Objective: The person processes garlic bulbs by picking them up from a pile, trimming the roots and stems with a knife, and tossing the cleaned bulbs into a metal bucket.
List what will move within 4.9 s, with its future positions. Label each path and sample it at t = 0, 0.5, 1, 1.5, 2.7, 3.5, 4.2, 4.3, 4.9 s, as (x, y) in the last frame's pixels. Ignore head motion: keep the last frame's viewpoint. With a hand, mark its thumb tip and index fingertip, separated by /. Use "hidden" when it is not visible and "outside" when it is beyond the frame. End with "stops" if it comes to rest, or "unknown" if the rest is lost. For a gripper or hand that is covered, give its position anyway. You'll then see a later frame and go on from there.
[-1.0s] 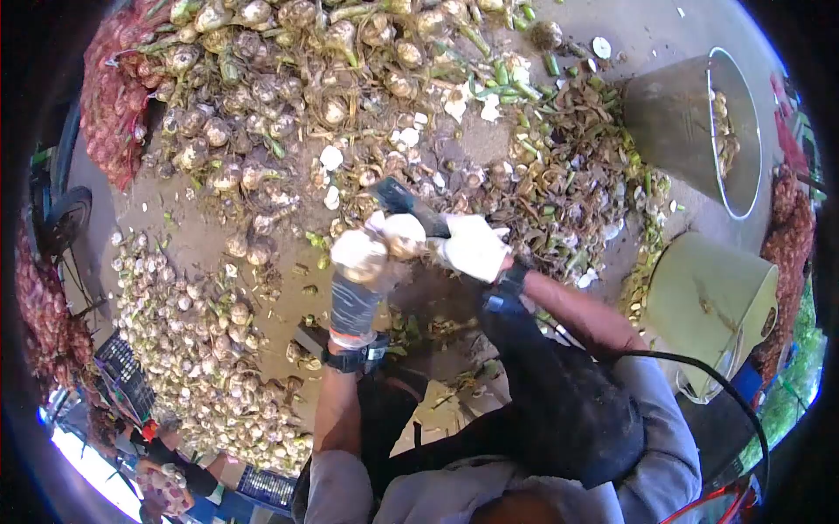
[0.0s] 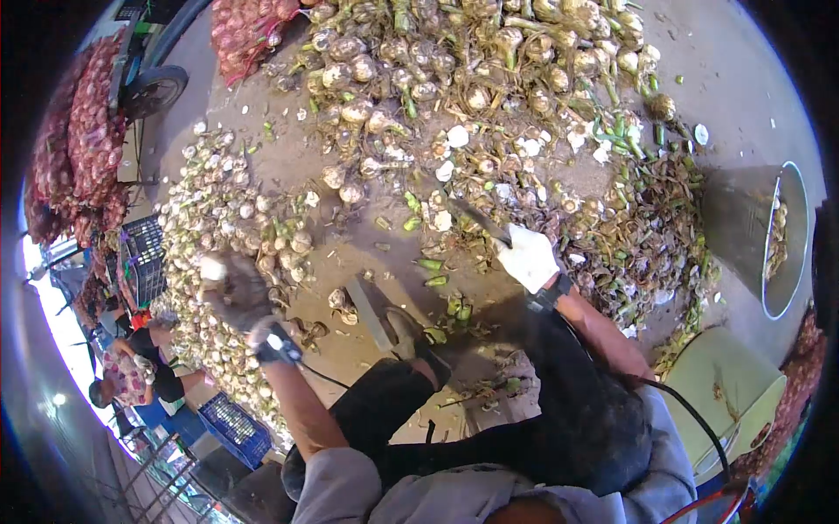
broad-bladed knife: (482, 221) (498, 230) (443, 228) (491, 208) (495, 210) (515, 201) (478, 241) (476, 244) (504, 219)
handful of dirty garlic bulbs: (343, 186) (349, 190) (419, 244) (492, 232) (393, 168) (454, 232) (442, 241) (440, 242) (242, 338)
left hand: (217, 282)/(226, 263) (354, 177)/(339, 161) (427, 246)/(424, 234) (489, 254)/(482, 227) (397, 171)/(391, 149) (469, 247)/(468, 225) (473, 260)/(471, 252) (473, 259)/(470, 247) (256, 325)/(260, 315)
right hand: (496, 244)/(505, 240) (500, 253)/(513, 250) (468, 235)/(476, 230) (499, 254)/(504, 251) (501, 247)/(514, 239) (505, 228)/(499, 224) (506, 259)/(509, 242) (508, 264)/(510, 244) (514, 236)/(524, 233)

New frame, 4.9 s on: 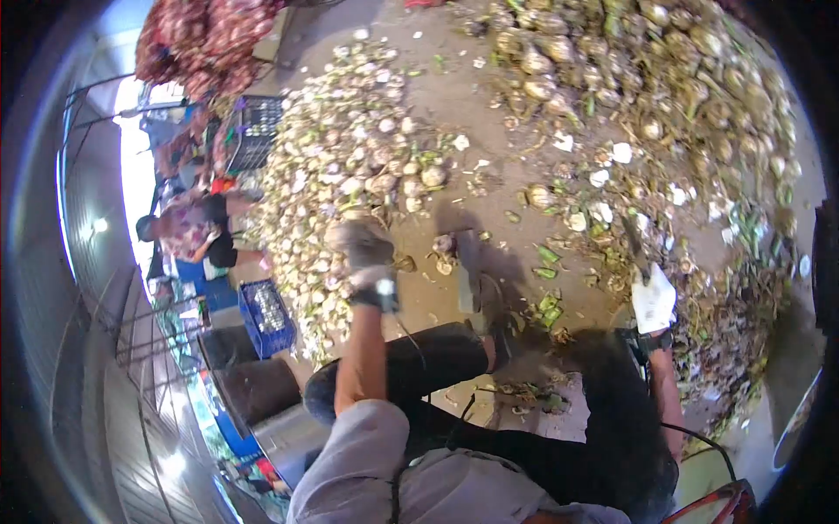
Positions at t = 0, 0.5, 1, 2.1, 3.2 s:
broad-bladed knife: (636, 249) (631, 265) (607, 254) (617, 270) (762, 296)
yellowish garlic bulb: (539, 196) (519, 196) (568, 244) (589, 257) (694, 319)
left hand: (361, 231)/(369, 224) (535, 208)/(528, 182) (579, 261)/(583, 245) (603, 276)/(606, 266) (696, 313)/(709, 292)
right hand: (637, 269)/(645, 270) (630, 292)/(637, 289) (619, 275)/(626, 274) (634, 290)/(639, 281) (733, 297)/(730, 300)

